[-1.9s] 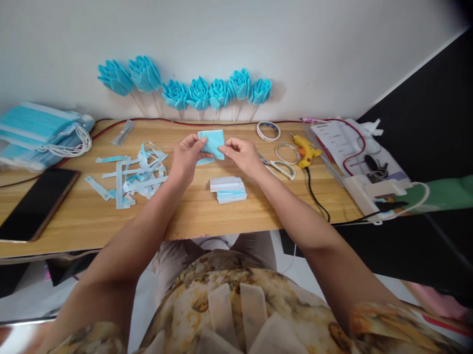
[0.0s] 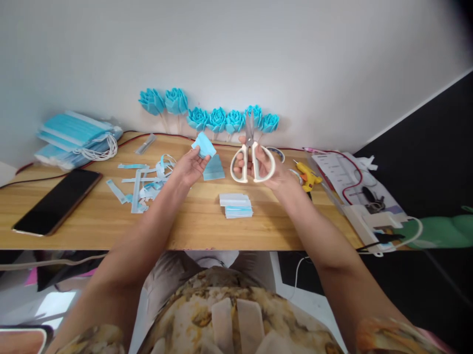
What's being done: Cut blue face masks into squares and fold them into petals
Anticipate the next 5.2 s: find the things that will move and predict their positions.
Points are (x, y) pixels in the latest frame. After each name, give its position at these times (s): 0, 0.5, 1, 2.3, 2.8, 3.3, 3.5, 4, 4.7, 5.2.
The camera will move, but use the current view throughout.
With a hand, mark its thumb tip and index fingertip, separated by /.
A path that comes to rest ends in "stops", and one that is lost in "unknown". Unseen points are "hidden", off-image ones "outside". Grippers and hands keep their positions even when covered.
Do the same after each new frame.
white-handled scissors: (251, 153) (246, 173) (242, 175) stops
folded blue and white mask piece: (204, 146) (201, 144) (202, 145) (215, 151) (214, 150) (214, 149) (212, 148) (209, 151) (212, 153) (216, 157)
left hand: (200, 146)/(199, 146) (198, 145)/(197, 145) (199, 145)/(198, 145) (208, 150)/(210, 150) (208, 149)/(210, 149) (210, 148)/(209, 150) (209, 146)/(208, 148) (213, 146)/(211, 150) (217, 150)/(215, 150) (226, 157)/(220, 158)
right hand: (256, 138)/(237, 152) (252, 163)/(232, 179) (242, 168)/(227, 180) (244, 160)/(226, 173) (244, 159)/(227, 173) (238, 162)/(226, 174) (237, 161)/(224, 173) (240, 165)/(221, 172) (241, 163)/(226, 178) (241, 164)/(226, 175)

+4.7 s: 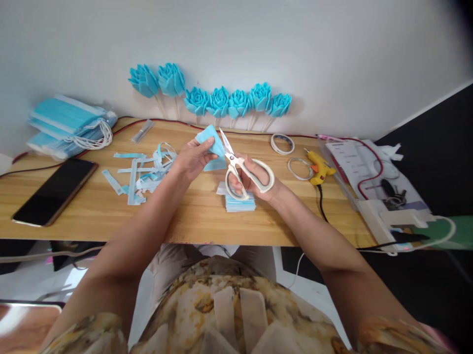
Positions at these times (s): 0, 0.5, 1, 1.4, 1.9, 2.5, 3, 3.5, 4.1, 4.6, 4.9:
white-handled scissors: (241, 168) (242, 168) (242, 168) (240, 168) (243, 167) (249, 165) (249, 165) (268, 145) (284, 159) stops
folded blue and white mask piece: (211, 141) (216, 146) (214, 143) (213, 142) (215, 147) (222, 151) (220, 151) (218, 150) (223, 153) (233, 152) (236, 149)
left hand: (217, 137)/(215, 138) (227, 145)/(221, 146) (224, 143)/(220, 144) (222, 141)/(218, 142) (224, 141)/(219, 146) (233, 150)/(227, 156) (231, 150)/(225, 155) (227, 145)/(219, 150) (233, 150)/(225, 152) (234, 147)/(227, 156) (231, 146)/(222, 157)
right hand: (243, 152)/(226, 169) (244, 153)/(226, 166) (244, 157)/(222, 151) (242, 157)/(222, 151) (247, 153)/(222, 160) (250, 144)/(232, 168) (251, 150)/(226, 155) (254, 143)/(255, 127) (244, 149)/(243, 154) (237, 153)/(244, 162) (250, 144)/(251, 152)

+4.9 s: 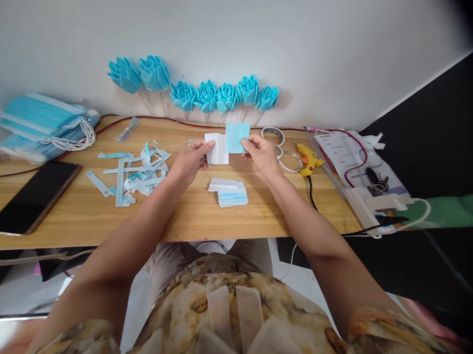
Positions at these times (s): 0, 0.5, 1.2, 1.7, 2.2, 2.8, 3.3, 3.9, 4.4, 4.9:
folded blue and white mask piece: (226, 144) (220, 156) (223, 157) (219, 159) (225, 163) (227, 164) (226, 157) (223, 185) (221, 184) (249, 174)
left hand: (220, 141)/(212, 152) (222, 139)/(220, 159) (226, 146)/(220, 157) (228, 149)/(219, 163) (229, 146)/(220, 164) (234, 158)/(226, 166) (224, 149)/(218, 153) (220, 176)/(221, 164) (232, 221)/(234, 205) (232, 221)/(235, 207)
right hand: (240, 139)/(242, 146) (236, 152)/(223, 156) (231, 147)/(232, 150) (229, 157)/(231, 158) (228, 152)/(227, 155) (227, 153)/(226, 148) (234, 149)/(234, 147) (231, 175)/(238, 182) (224, 185)/(224, 182) (241, 170)/(245, 168)

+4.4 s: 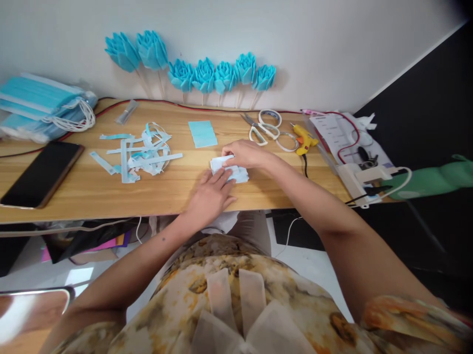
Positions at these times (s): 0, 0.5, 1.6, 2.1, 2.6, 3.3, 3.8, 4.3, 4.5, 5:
folded blue and white mask piece: (222, 163) (248, 149) hidden hidden hidden hidden hidden hidden hidden hidden
stack of cut mask pieces: (236, 175) (236, 175) (219, 147) (220, 149) (218, 151) (215, 153) (213, 149) (219, 149) (214, 151) (207, 147)
left hand: (232, 196)/(234, 181) (232, 195)/(235, 183) (219, 153)/(214, 125) (224, 160)/(214, 123) (220, 161)/(214, 128) (218, 160)/(214, 147) (219, 152)/(215, 149) (220, 153)/(215, 147) (216, 146)/(212, 146) (204, 135)/(205, 142)
right hand: (224, 164)/(224, 162) (241, 144)/(244, 143) (223, 155)/(220, 142) (225, 160)/(219, 140) (222, 160)/(218, 148) (218, 168)/(215, 136) (218, 155)/(216, 142) (223, 141)/(225, 143) (219, 142)/(219, 141) (212, 149)/(222, 155)

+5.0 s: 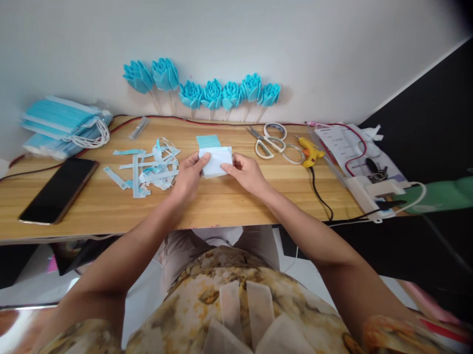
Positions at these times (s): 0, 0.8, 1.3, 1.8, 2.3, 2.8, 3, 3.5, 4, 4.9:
stack of cut mask pieces: (216, 162) (239, 154) (228, 152) (225, 157) (234, 156) (246, 162) stops
blue mask square: (208, 142) (208, 142) (208, 142) (208, 142) (208, 142) (208, 142) (208, 142) (208, 142) (208, 142) (218, 129)
left hand: (214, 153)/(214, 158) (217, 160)/(214, 152) (225, 162)/(219, 153) (223, 164)/(219, 162) (234, 171)/(230, 169) (234, 172)/(237, 160) (248, 183)/(247, 166) (251, 193)/(246, 170) (252, 190)/(251, 170) (201, 123)/(208, 118)
right hand: (221, 165)/(230, 170) (237, 157)/(237, 154) (226, 153)/(228, 152) (227, 154)/(229, 157) (235, 154)/(237, 158) (242, 157)/(240, 159) (243, 155)/(240, 158) (243, 154)/(239, 156) (236, 148)/(232, 145) (227, 123)/(221, 109)

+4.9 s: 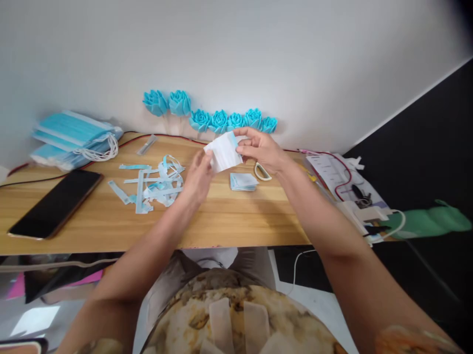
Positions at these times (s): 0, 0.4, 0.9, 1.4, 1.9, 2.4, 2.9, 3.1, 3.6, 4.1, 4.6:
blue mask square: (224, 152) (223, 165) (227, 172) (230, 175) (239, 179) (238, 175) (240, 176) stops
left hand: (210, 148)/(215, 142) (218, 157)/(220, 156) (224, 163)/(224, 164) (235, 169)/(233, 176) (242, 174)/(242, 181) (241, 175)/(244, 179) (242, 176)/(237, 183) (241, 175)/(237, 184) (243, 180)/(236, 187) (240, 180)/(235, 190) (241, 174)/(236, 178)
right hand: (234, 150)/(229, 137) (242, 169)/(236, 142) (248, 177)/(242, 178) (240, 171)/(232, 176) (241, 167)/(240, 169) (241, 167)/(238, 159) (244, 164)/(242, 168) (244, 164)/(241, 168) (245, 163)/(243, 166) (246, 162)/(243, 167) (234, 177)/(233, 164)

